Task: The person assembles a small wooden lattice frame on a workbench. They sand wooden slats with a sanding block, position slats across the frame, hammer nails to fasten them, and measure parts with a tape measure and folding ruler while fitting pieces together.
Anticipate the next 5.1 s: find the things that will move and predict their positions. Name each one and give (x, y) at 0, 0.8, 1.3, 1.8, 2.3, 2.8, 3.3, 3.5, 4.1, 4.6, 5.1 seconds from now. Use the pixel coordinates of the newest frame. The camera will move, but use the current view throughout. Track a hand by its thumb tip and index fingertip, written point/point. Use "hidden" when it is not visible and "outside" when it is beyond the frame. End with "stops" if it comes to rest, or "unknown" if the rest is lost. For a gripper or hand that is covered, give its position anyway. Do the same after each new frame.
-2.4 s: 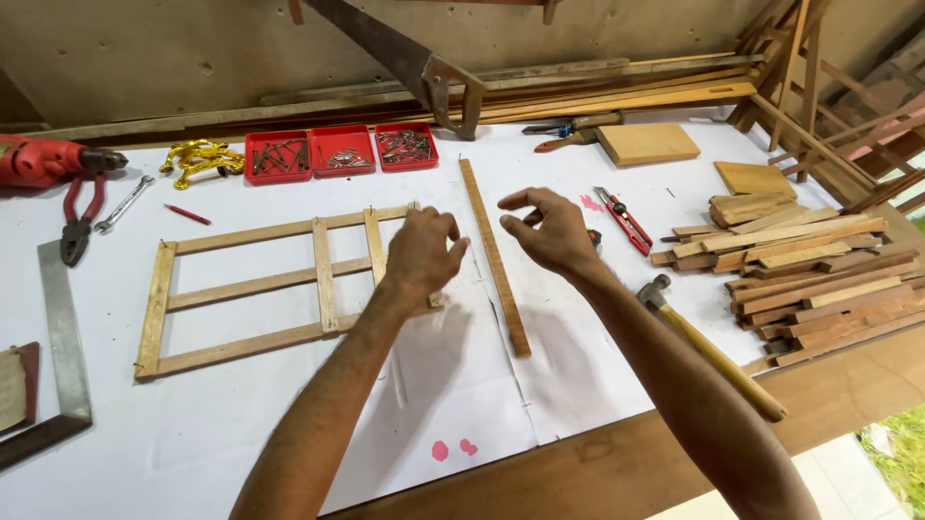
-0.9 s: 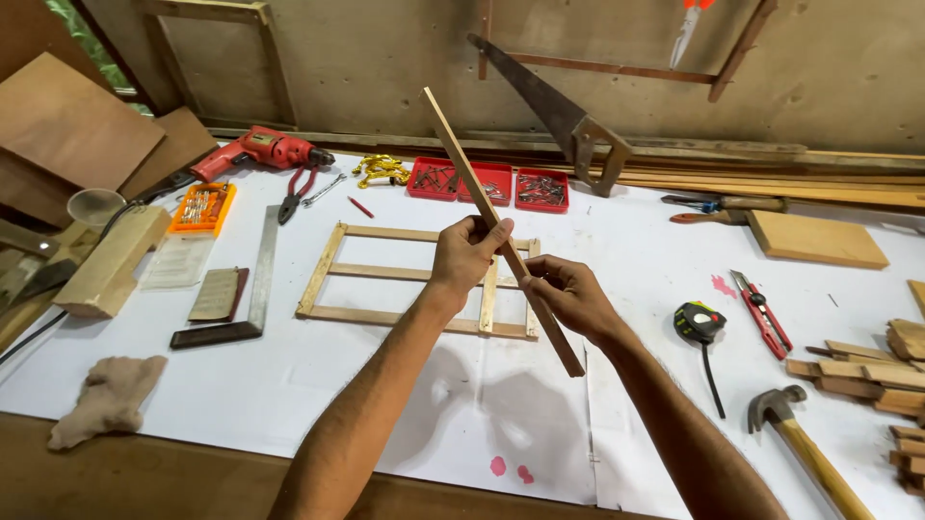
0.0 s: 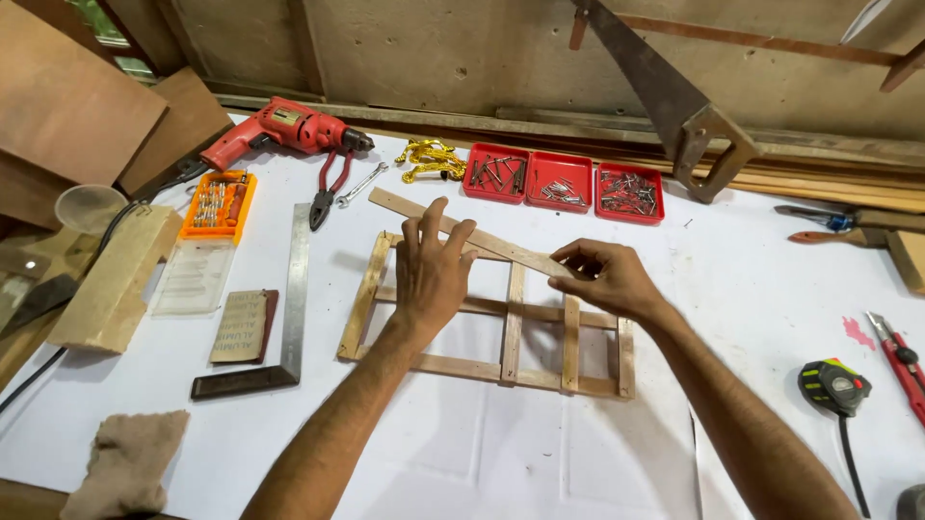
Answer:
long wooden slat: (484, 240) (508, 234) (487, 223) stops
left hand: (474, 258)/(469, 227) (462, 227)/(462, 213) (457, 229)/(454, 201) (606, 254)/(600, 225) outside outside outside outside outside outside outside
right hand: (555, 283)/(556, 265) (545, 234)/(543, 218) (554, 230)/(556, 214) (694, 299)/(708, 271) outside outside outside outside outside outside outside

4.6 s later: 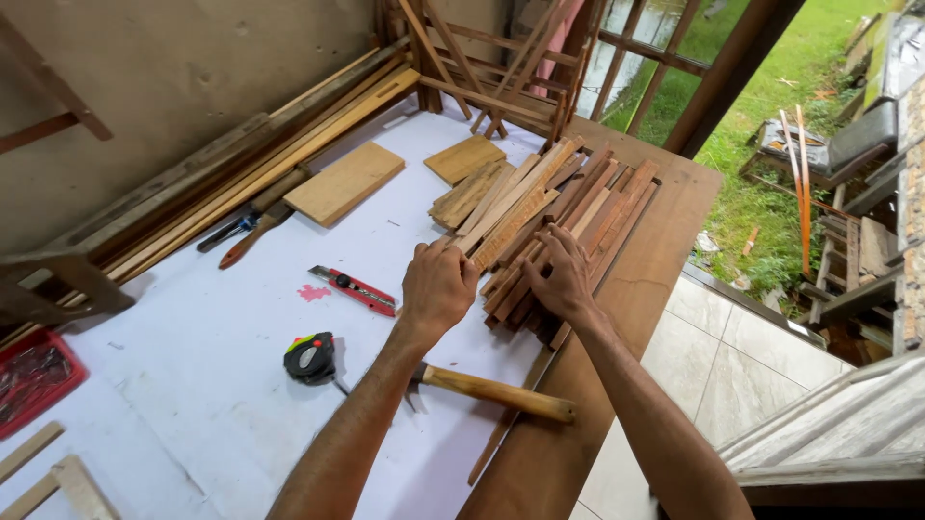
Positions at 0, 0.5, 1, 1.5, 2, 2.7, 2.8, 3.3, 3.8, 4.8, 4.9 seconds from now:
short wooden slat: (506, 235) (382, 303) (194, 395) outside outside (170, 474) (198, 459) (205, 446) (204, 440) (211, 449) (211, 449)
black and green tape measure: (309, 357) (309, 357) (309, 357) (309, 357) (309, 357) (309, 357) (309, 357) (309, 357) (309, 357) (315, 373) (315, 374)
left hand: (469, 262)/(459, 269) (327, 343)/(325, 357) (103, 471)/(117, 475) outside outside (173, 493)/(135, 462) (200, 479)/(161, 445) (217, 475)/(182, 439) (217, 473)/(187, 438) (287, 414)/(263, 376) (302, 407)/(284, 371)
right hand: (522, 261)/(538, 233) (439, 239)/(432, 232) (258, 313)/(256, 319) outside outside (182, 494)/(190, 483) (215, 473)/(222, 458) (213, 463)/(201, 429) (210, 461)/(211, 428) (299, 391)/(331, 354) (296, 388)/(315, 340)

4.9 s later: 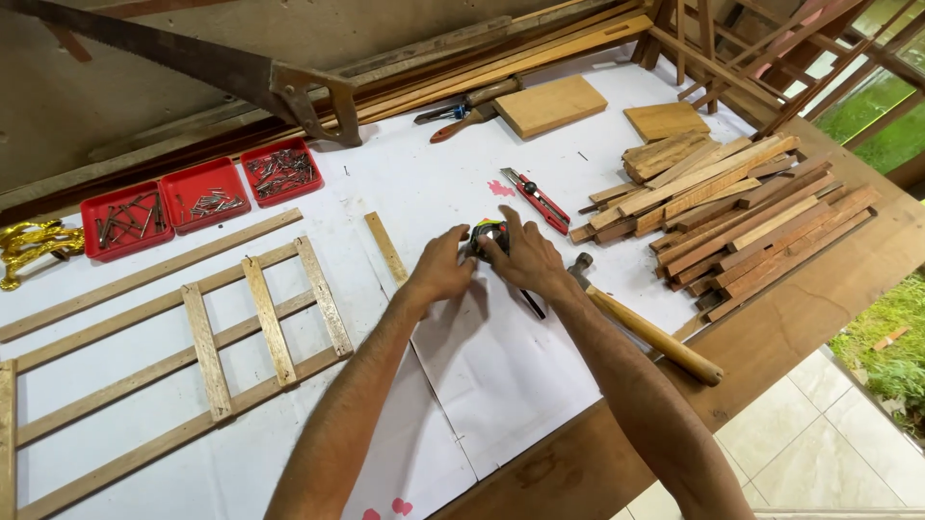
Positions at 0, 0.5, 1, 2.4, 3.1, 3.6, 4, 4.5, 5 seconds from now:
short wooden slat: (393, 260) (393, 260) (393, 260) (393, 260) (393, 260) (393, 260) (395, 256) (371, 264) (397, 256)
black and green tape measure: (488, 240) (487, 250) (417, 271) (476, 248) (453, 277) (466, 276) (480, 281) stops
left hand: (472, 260)/(466, 226) (454, 262)/(449, 244) (382, 269)/(385, 277) (391, 271)/(383, 273) (399, 278)/(393, 277) (377, 280)/(371, 270) (332, 273)/(322, 261) (346, 281)/(338, 275) (348, 276)/(341, 264)
right hand: (482, 240)/(503, 210) (485, 241)/(488, 231) (385, 268)/(388, 268) (458, 254)/(454, 242) (438, 295)/(430, 249) (444, 296)/(454, 275) (391, 268)/(404, 250) (401, 262)/(390, 250) (419, 257)/(408, 235)

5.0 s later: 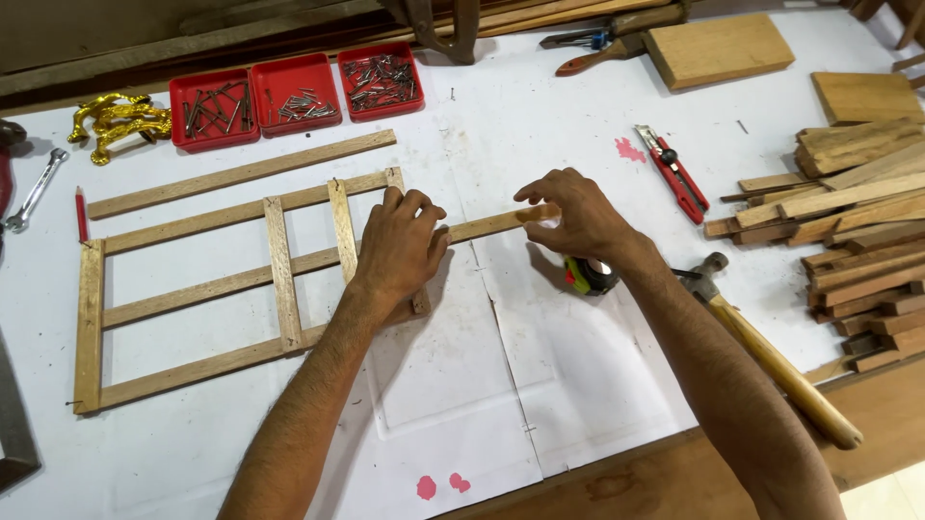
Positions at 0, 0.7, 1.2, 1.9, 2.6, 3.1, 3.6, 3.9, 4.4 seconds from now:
black and green tape measure: (588, 274) (583, 274) (569, 208) (598, 196) (599, 197) (598, 197) (598, 199) stops
left hand: (446, 237)/(439, 221) (555, 278)/(549, 255) (457, 241)/(438, 239) (452, 247)/(432, 239) (452, 249)/(434, 241) (451, 248)/(434, 237) (450, 240)/(443, 236) (438, 240)/(425, 241) (433, 244)/(422, 245)
right hand: (529, 232)/(521, 202) (593, 305)/(584, 257) (555, 225)/(538, 205) (582, 213)/(572, 200) (582, 217)/(571, 202) stops

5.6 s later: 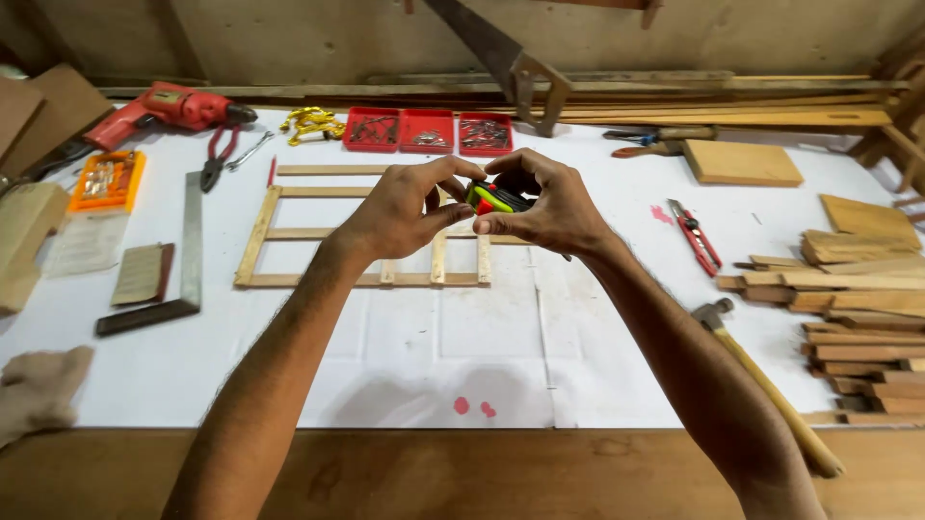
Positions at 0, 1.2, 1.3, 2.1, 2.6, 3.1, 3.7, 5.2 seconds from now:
short wooden slat: (523, 241) (523, 241) (523, 241) (536, 237) (536, 242) (540, 237) (552, 235) (528, 195)
black and green tape measure: (494, 201) (229, 328) (226, 322) (205, 346) stops
left hand: (476, 212)/(480, 178) (202, 325)/(185, 298) (222, 310)/(208, 281) (499, 248)/(495, 232) (496, 220)/(505, 213) (541, 236)/(533, 194) (545, 255)/(544, 197) (534, 250)/(521, 181)
right hand: (478, 229)/(490, 175) (244, 332)/(227, 268) (260, 319)/(247, 261) (547, 251)/(545, 234) (555, 234)/(558, 229) (555, 228)/(557, 228) (557, 246)/(565, 231) (533, 230)/(540, 194)

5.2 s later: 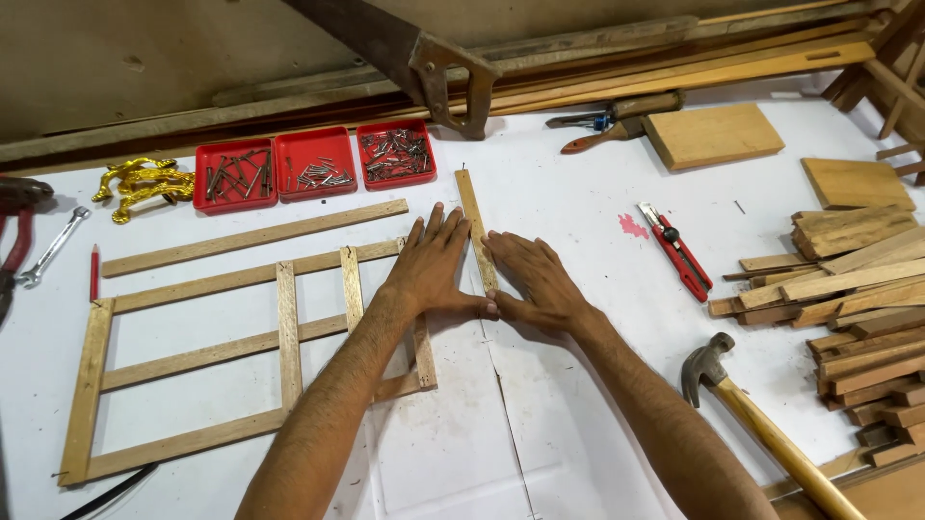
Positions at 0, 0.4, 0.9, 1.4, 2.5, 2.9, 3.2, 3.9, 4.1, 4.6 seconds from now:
folded sandpaper: outside outside outside outside outside outside outside (296, 381) (356, 362) (445, 370)
left hand: (493, 319)/(463, 221) (463, 330)/(442, 248) (521, 426)/(508, 364) outside/(79, 494) outside outside outside (213, 381)/(273, 406) (306, 371)/(328, 393) (411, 358)/(416, 345)
right hand: (488, 295)/(490, 240) (517, 320)/(528, 261) (523, 381)/(540, 295) (177, 494)/(156, 380) outside outside (51, 351)/(53, 405) (332, 369)/(308, 379) (395, 357)/(377, 358) (492, 326)/(467, 358)

